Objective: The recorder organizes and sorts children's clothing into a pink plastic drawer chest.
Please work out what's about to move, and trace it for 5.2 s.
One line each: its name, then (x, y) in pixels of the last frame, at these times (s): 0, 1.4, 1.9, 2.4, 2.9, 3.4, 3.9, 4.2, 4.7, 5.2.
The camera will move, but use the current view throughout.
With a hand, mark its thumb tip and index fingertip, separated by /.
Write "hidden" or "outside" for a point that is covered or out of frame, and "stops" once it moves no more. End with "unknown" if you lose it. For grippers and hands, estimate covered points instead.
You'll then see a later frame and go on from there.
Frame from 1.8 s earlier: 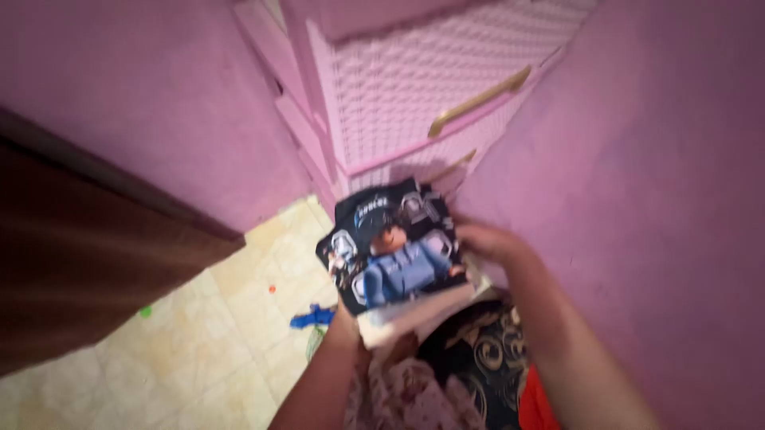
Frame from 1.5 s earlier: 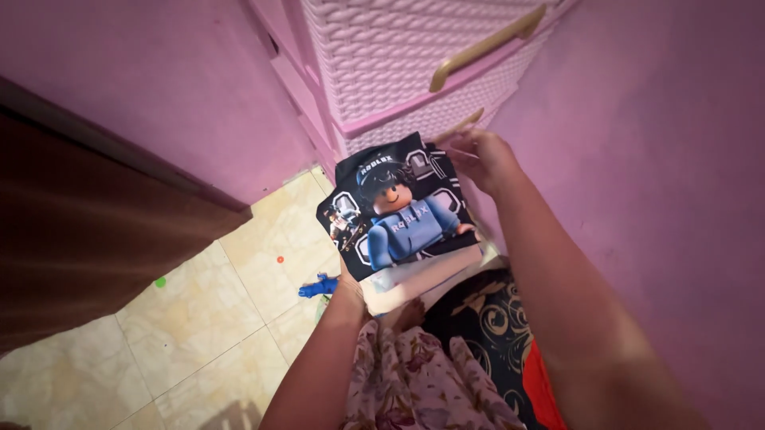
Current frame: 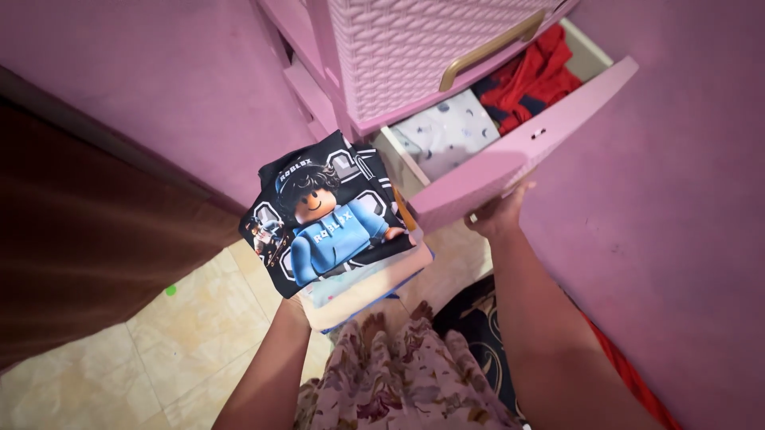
black Roblox shirt: (326, 216) (473, 144) (507, 212) (652, 190) (623, 169) outside (716, 146) (666, 135) (690, 137) outside
stack of folded pastel clothes: (365, 287) (479, 244) (494, 261) (559, 257) (573, 223) (570, 207) stops
pink plastic drawer: (514, 149) (565, 272) stops
left hand: (320, 262)/(341, 250) (399, 205)/(426, 199) (413, 229)/(439, 222) (473, 182)/(503, 178) (515, 156)/(546, 155) (521, 157)/(518, 155) (618, 137)/(563, 125) (599, 125)/(533, 127) (613, 126)/(541, 131) (563, 121)/(569, 133)
right hand: (534, 181)/(482, 180) (583, 131)/(611, 92) (619, 250)/(610, 179) (670, 251)/(711, 194) (663, 137)/(685, 151) outside (730, 148)/(709, 152) (664, 142)/(657, 149) (681, 118)/(678, 124) outside/(741, 68)

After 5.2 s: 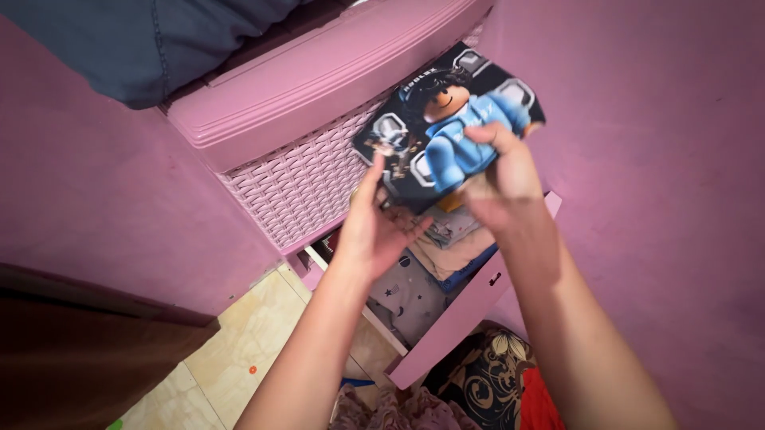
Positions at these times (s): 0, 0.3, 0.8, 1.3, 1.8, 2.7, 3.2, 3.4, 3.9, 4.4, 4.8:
black Roblox shirt: (447, 125) (369, 216) (330, 243) (331, 229) (319, 233) (367, 234) stops
stack of folded pastel clothes: (457, 239) (457, 239) (457, 239) (457, 239) (457, 239) (441, 219) (468, 190) (448, 209) (458, 227) (507, 204) (488, 227)
folded mustard yellow garment: (451, 203) (451, 203) (451, 203) (451, 203) (451, 203) (440, 177) (489, 145) (471, 155) (513, 141) (533, 126) (477, 146)
pink plastic drawer: (469, 289) (469, 289) (469, 289) (469, 289) (469, 289) (469, 289) (469, 289) (469, 289) (469, 289) (469, 288) (453, 301)
left hand: (375, 161)/(403, 171) (335, 229)/(344, 223) (359, 295)/(350, 263) (351, 255)/(340, 226) (371, 250)/(359, 227) (435, 210)/(449, 215) (439, 210)/(452, 213) (419, 208)/(441, 200) (445, 186)/(465, 179) (462, 170)/(487, 164) (436, 187)/(464, 182)
right hand: (469, 134)/(452, 117) (395, 233)/(386, 226) (380, 293)/(386, 275) (344, 257)/(339, 221) (392, 226)/(389, 222) (445, 205)/(441, 175) (500, 164)/(490, 150) (477, 184)/(471, 160) (466, 234)/(470, 175) (513, 230)/(538, 219) (502, 228)/(504, 223)

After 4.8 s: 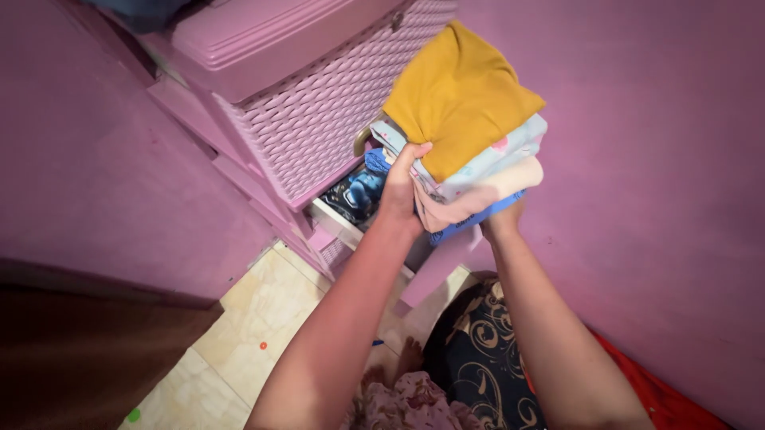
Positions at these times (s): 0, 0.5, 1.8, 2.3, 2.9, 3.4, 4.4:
stack of folded pastel clothes: (472, 177) (335, 201) (382, 257) (364, 277) (346, 277) (373, 316) (383, 201)
folded mustard yellow garment: (460, 99) (347, 125) (382, 232) (357, 256) (340, 256) (363, 314) (377, 178)
pink plastic drawer: (448, 251) (312, 225) (351, 167) stops
pink plastic drawer: hidden hidden (365, 221) (365, 221) (369, 212) (392, 213) (360, 250)
left hand: (424, 146)/(448, 139) (337, 178)/(367, 173) (369, 266)/(382, 268) (342, 285)/(357, 283) (330, 288)/(343, 282) (339, 343)/(357, 336) (373, 216)/(387, 210)
right hand: (484, 179)/(486, 175) (403, 142)/(390, 145) (388, 202)/(379, 205) (381, 212)/(374, 217) (380, 196)/(365, 210) (403, 220)/(382, 236) (405, 175)/(379, 184)

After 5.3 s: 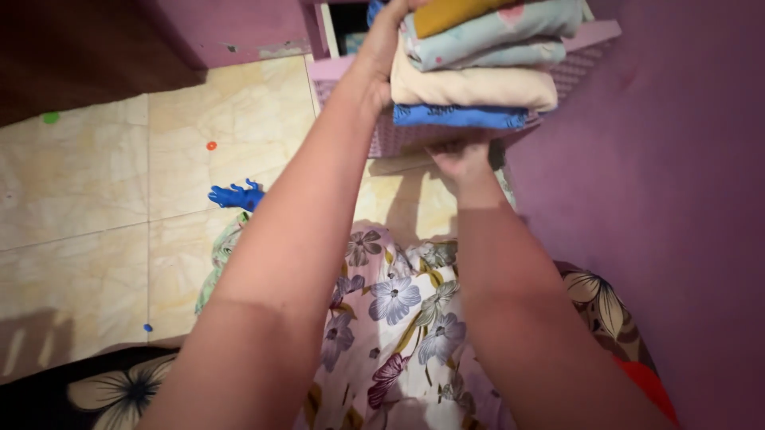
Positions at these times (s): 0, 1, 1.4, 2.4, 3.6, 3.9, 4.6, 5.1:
stack of folded pastel clothes: (478, 66) (496, 38) (517, 118) outside outside outside outside outside
folded mustard yellow garment: (460, 12) outside outside outside outside outside outside outside
pink plastic drawer: (460, 125) (501, 167) (533, 233) stops
left hand: outside/(460, 10) outside (495, 48)/(526, 42) outside outside outside (634, 251)/(670, 201) (542, 176)/(557, 127)
right hand: (486, 110)/(448, 106) (588, 174)/(577, 158) outside outside outside outside (618, 287)/(674, 223) (582, 202)/(586, 153)

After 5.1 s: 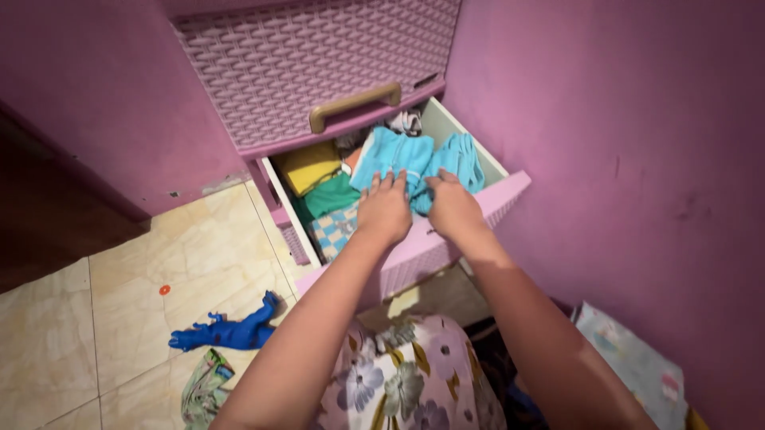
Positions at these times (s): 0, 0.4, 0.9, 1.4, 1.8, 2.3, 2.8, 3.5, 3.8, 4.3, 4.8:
turquoise shirt: (392, 160) (399, 166) (400, 162) (427, 171) (430, 123) (393, 125) (347, 125) (359, 137) (368, 78) (364, 207) (353, 204)
folded turquoise garment: (458, 162) (458, 162) (458, 162) (458, 162) (458, 162) (458, 162) (458, 162) (458, 162) (458, 162) (458, 162) (428, 197)
left hand: (405, 198)/(402, 169) (394, 187)/(366, 158) (396, 181)/(382, 173) (372, 173)/(379, 169) (365, 136)/(388, 162) (328, 167)/(370, 164) (321, 111)/(331, 105) (347, 92)/(354, 89) (343, 107)/(346, 91) (352, 215)/(342, 201) (380, 201)/(371, 185)
right hand: (436, 206)/(425, 178) (428, 170)/(433, 159) (403, 158)/(410, 154) (430, 145)/(432, 149) (458, 79)/(445, 80) (416, 86)/(395, 83) (426, 150)/(417, 123) (366, 109)/(360, 90) (394, 98)/(383, 81) (391, 213)/(385, 198) (433, 186)/(438, 155)

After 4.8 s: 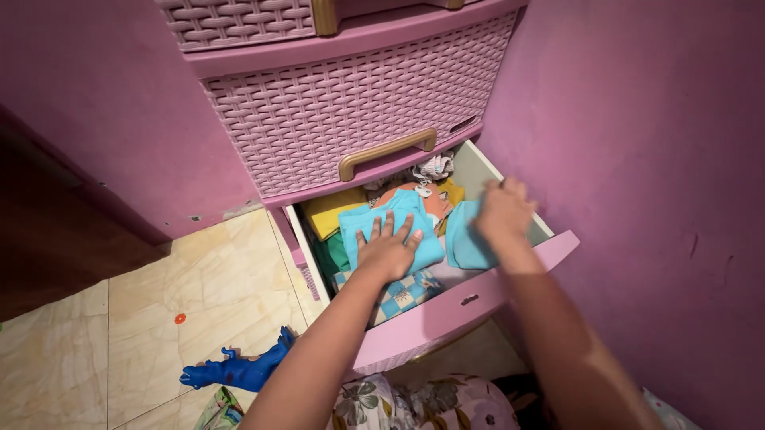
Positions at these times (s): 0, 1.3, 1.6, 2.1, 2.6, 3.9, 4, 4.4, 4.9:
turquoise shirt: (388, 233) (396, 228) (384, 251) (381, 251) (406, 226) (454, 255) (453, 253) (455, 254) (467, 242)
folded turquoise garment: (473, 234) (485, 132) (400, 205) (388, 208) (388, 174) (442, 226) (442, 222) (453, 222) (440, 198)
left hand: (417, 232)/(406, 212) (385, 221)/(372, 220) (371, 211)/(380, 206) (366, 187)/(386, 188) (392, 182)/(396, 169) (461, 246)/(443, 239) (459, 242)/(435, 241) (440, 231)/(415, 223) (451, 198)/(447, 195)
right hand: (473, 218)/(481, 185) (491, 143)/(480, 136) (404, 209)/(399, 205) (406, 215)/(397, 215) (558, 182)/(566, 171) (476, 245)/(457, 215) (471, 243)/(454, 215) (437, 232)/(442, 203) (470, 198)/(502, 172)

